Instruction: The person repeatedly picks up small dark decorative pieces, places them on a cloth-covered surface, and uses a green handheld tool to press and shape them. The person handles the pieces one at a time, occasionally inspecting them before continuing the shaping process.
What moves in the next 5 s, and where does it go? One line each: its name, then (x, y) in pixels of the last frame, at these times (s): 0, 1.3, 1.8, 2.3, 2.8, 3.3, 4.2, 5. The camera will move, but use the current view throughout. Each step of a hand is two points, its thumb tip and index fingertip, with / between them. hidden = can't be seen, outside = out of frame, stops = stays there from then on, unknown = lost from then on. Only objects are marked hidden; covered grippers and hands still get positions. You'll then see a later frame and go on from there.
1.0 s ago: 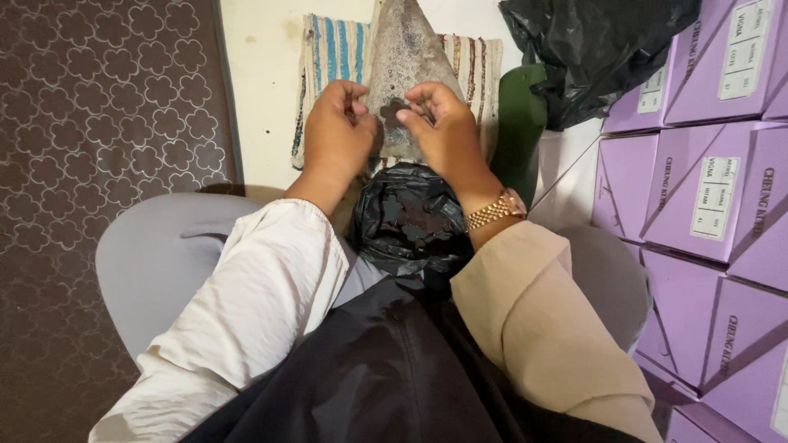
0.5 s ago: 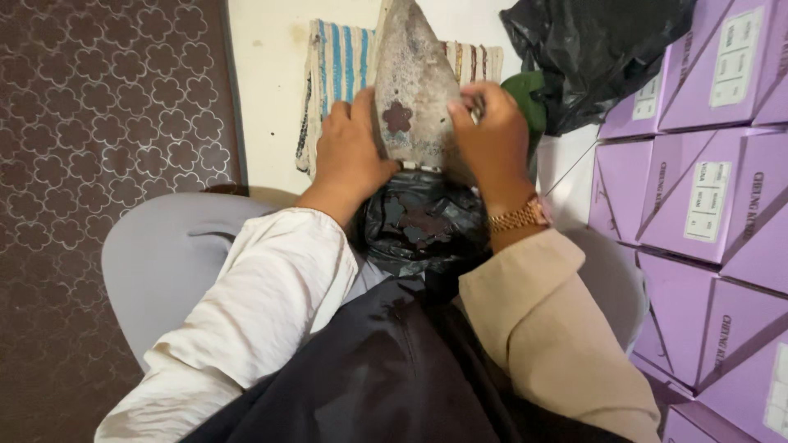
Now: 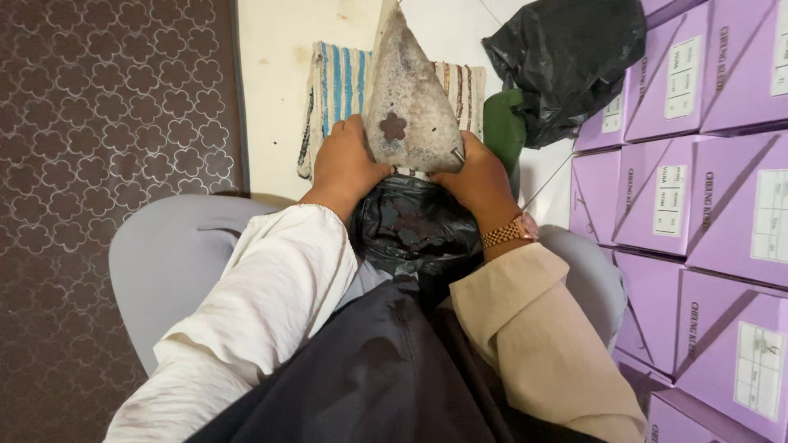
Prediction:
thin metal punch: (458, 155) (378, 88) (385, 99) (388, 108) (390, 112) (391, 112) (392, 111) (403, 109)
triangular gray stone slab: (411, 106) (421, 123) stops
left hand: (388, 173)/(361, 130) (385, 101)/(390, 89) (387, 107)/(393, 100) (389, 111)/(393, 107) (380, 105)/(383, 112) (388, 101)/(390, 105) (388, 104)/(397, 102) (402, 116)/(401, 115)
right hand: (434, 179)/(455, 136) (511, 179)/(535, 158) (501, 179)/(530, 155) (502, 176)/(530, 154) (501, 177)/(531, 155) (500, 172)/(530, 153) (499, 172)/(530, 152) (503, 188)/(533, 161)

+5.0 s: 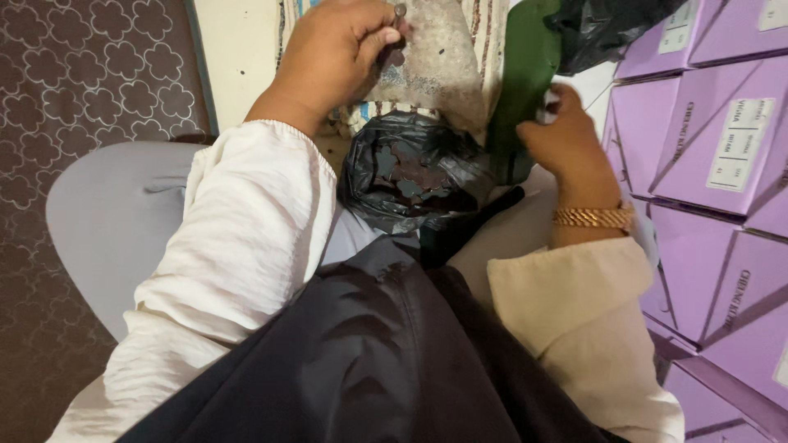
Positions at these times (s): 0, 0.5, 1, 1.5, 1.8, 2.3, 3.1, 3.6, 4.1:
green plastic shoe last: (523, 84) (522, 68) (572, 52) (513, 14) outside outside (544, 28) (532, 65) (535, 63)
left hand: (397, 31)/(396, 30) (396, 42)/(394, 25) (397, 40)/(396, 22) (400, 35)/(400, 18) (399, 35)/(399, 18) (399, 34)/(398, 16) (402, 34)/(401, 16) (398, 30)/(399, 18) (424, 57)/(430, 39)
right hand: (520, 124)/(559, 89) (479, 134)/(548, 93) (541, 90)/(517, 86) (448, 104)/(468, 57) (396, 89)/(442, 22) (438, 68)/outside (491, 93)/(549, 50) (497, 107)/(551, 86) (433, 52)/(438, 27)

